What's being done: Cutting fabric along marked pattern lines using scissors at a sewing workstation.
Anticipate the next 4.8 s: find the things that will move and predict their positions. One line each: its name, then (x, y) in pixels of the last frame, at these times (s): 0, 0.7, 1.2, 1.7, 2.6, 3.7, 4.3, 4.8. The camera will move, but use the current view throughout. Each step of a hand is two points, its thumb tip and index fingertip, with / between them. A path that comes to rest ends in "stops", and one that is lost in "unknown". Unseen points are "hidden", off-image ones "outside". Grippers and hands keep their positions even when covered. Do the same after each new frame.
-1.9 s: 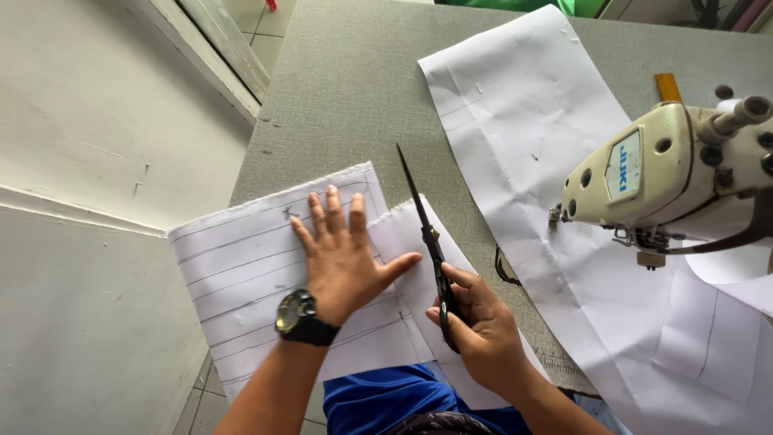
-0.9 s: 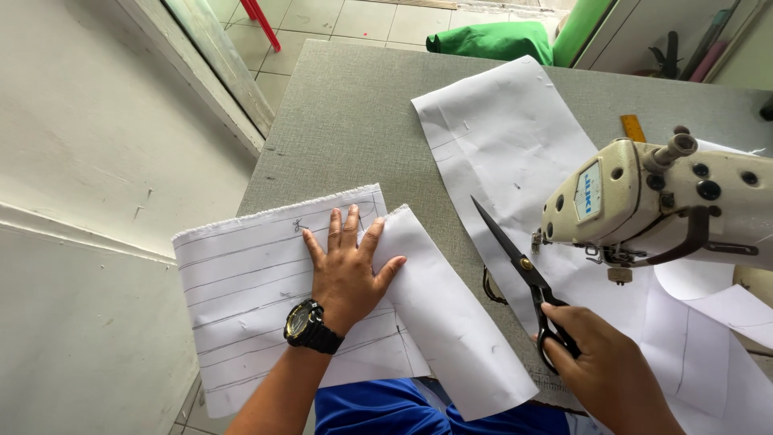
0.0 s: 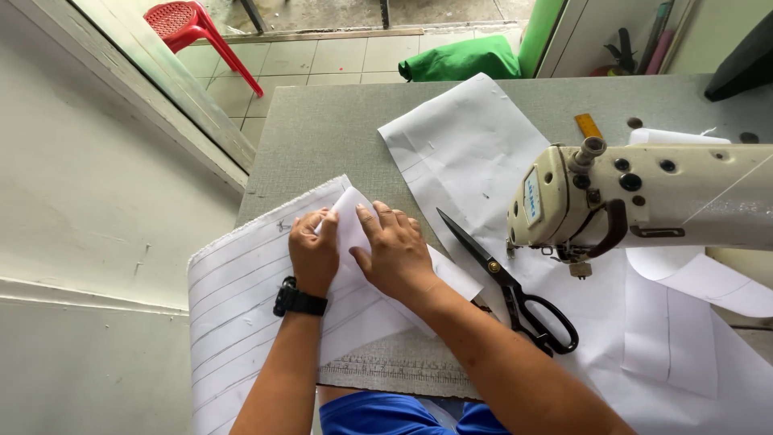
white fabric with pattern lines: (272, 302) (258, 280) stops
small white fabric strip: (399, 254) (380, 231) (374, 218) (370, 217) (372, 232) (367, 215) (354, 203) (370, 201)
left hand: (336, 211)/(338, 237) (352, 177)/(330, 171) (334, 182)/(316, 165) (341, 185)/(352, 171) (360, 210)/(349, 218) (356, 203)/(356, 214) (341, 195)/(341, 198) (336, 190)/(331, 180)
right hand: (354, 254)/(359, 207) (358, 259)/(375, 219) (363, 228)/(376, 209) (384, 202)/(380, 229) (382, 200)/(395, 194) (384, 201)/(386, 203) (378, 211)/(376, 220) (398, 192)/(401, 194)

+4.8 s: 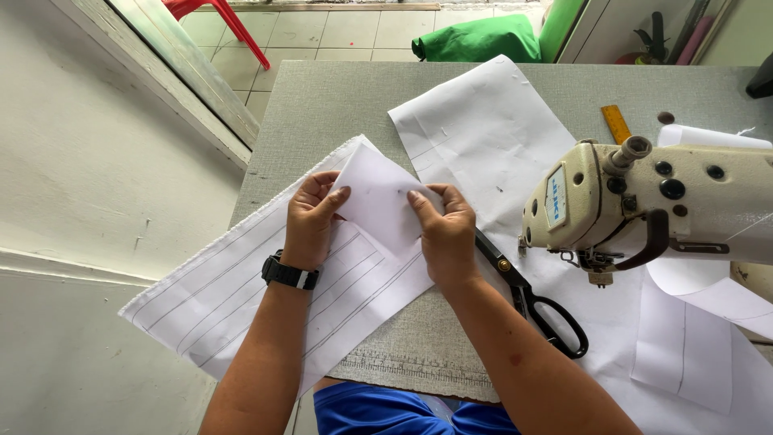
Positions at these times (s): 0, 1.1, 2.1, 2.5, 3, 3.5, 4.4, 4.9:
small white fabric strip: (380, 199) (383, 200) (372, 184) (362, 186) (369, 186) (379, 188) (370, 186) (378, 193)
left hand: (344, 187)/(339, 175) (353, 194)/(363, 185) (339, 186)/(332, 182) (354, 201)/(340, 197) (368, 213)/(362, 196) (337, 189)/(353, 197) (353, 195)/(355, 192) (360, 200)/(353, 201)
right hand: (411, 191)/(415, 193) (392, 205)/(396, 218) (411, 196)/(404, 207) (399, 205)/(393, 184) (369, 225)/(377, 194) (384, 218)/(386, 188) (377, 222)/(377, 206) (381, 216)/(412, 177)

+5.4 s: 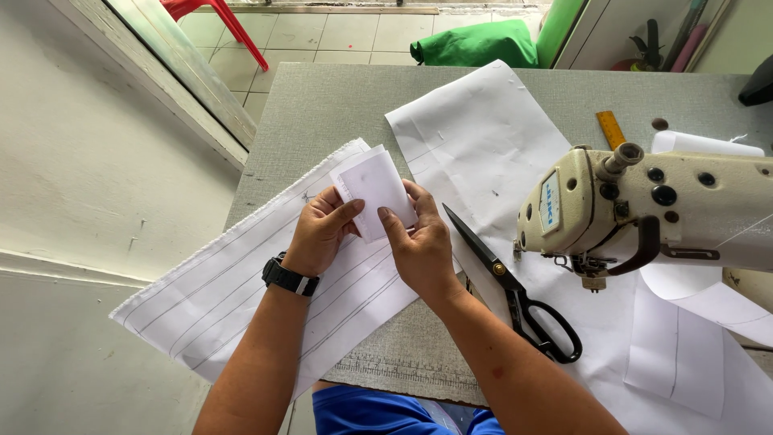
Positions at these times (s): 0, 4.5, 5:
white fabric with pattern lines: (254, 280) (305, 264) (320, 279)
left hand: (361, 201)/(359, 198) (371, 310)/(370, 257) (391, 352)/(400, 295)

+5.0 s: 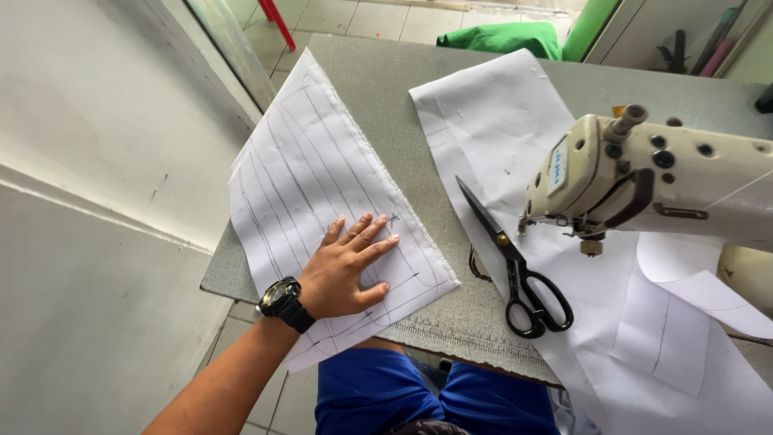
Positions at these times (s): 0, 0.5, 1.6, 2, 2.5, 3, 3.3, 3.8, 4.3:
black tailor's scissors: (508, 250) (508, 250) (506, 259) (479, 355) (471, 376) (431, 359) (427, 360) (424, 357) (419, 353)
white fabric with pattern lines: (324, 211) (335, 231) (270, 218) (282, 194) (319, 219) (320, 240) stops
left hand: (384, 289)/(397, 237) (411, 345)/(427, 290) (316, 198)/(279, 175) (319, 219)/(305, 196) (344, 253)/(336, 220) (353, 276)/(346, 236) stops

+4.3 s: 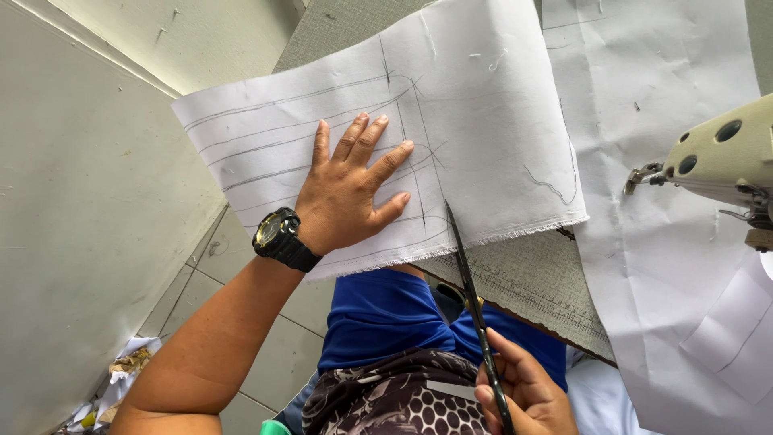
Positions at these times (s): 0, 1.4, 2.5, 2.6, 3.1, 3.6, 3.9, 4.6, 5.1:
black tailor's scissors: (475, 306) (465, 271) (456, 235) (455, 233) (451, 208) (449, 186) (450, 167) (447, 160) (421, 155)
white fabric with pattern lines: (378, 143) (383, 161) (379, 167) (378, 166) (379, 166) (353, 171) (341, 174) (324, 128) (344, 118)
left hand: (405, 197)/(407, 145) (412, 218)/(414, 165) (414, 224)/(416, 170) (414, 224)/(416, 171) (417, 229)/(420, 174) (416, 231)/(422, 176) (418, 232)/(425, 180) (386, 170)/(374, 112) (420, 168)/(402, 98)
right hand: (482, 392)/(487, 335) (464, 343)/(471, 293) (457, 300)/(463, 254) (455, 297)/(461, 252) (451, 267)/(456, 228) (449, 237)/(455, 202) (450, 214)/(454, 185) (446, 242)/(458, 187) (474, 249)/(556, 174)

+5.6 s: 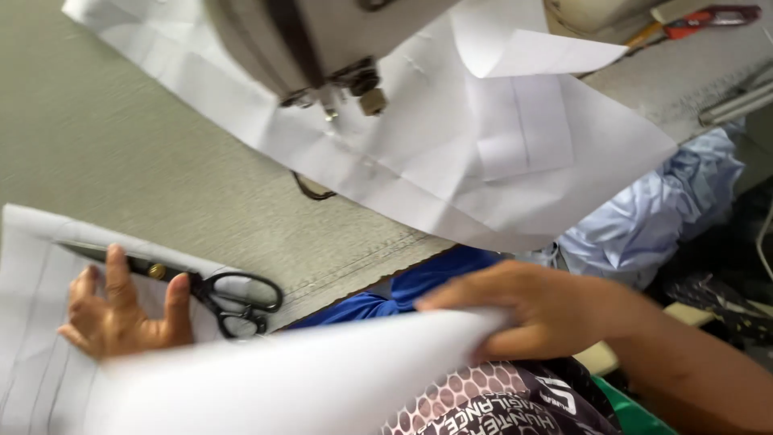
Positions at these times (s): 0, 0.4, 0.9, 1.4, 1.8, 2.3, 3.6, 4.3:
black tailor's scissors: (175, 275) (175, 275) (175, 275) (175, 275) (175, 275) (175, 275) (297, 222) (303, 222)
white fabric with pattern lines: (54, 296) (54, 296) (54, 296) (54, 296) (54, 296) (103, 331) (107, 295) (70, 274)
wide white fabric offcut: (302, 381) (513, 326) (519, 273) (581, 233) (574, 243) hidden hidden hidden
left hand: (169, 279)/(117, 259) (157, 276)/(130, 271) (143, 273)/(141, 279) (150, 284)/(126, 277) (201, 272)/(138, 239) (252, 246)/(193, 197) (192, 251)/(158, 229) (228, 250)/(163, 223)
right hand: (479, 352)/(424, 305) (663, 315)/(645, 315) (506, 291)/(500, 279) (571, 248)/(587, 244) (563, 244)/(574, 236) (358, 349)/(363, 342) (326, 289)/(305, 230) (332, 292)/(316, 229)

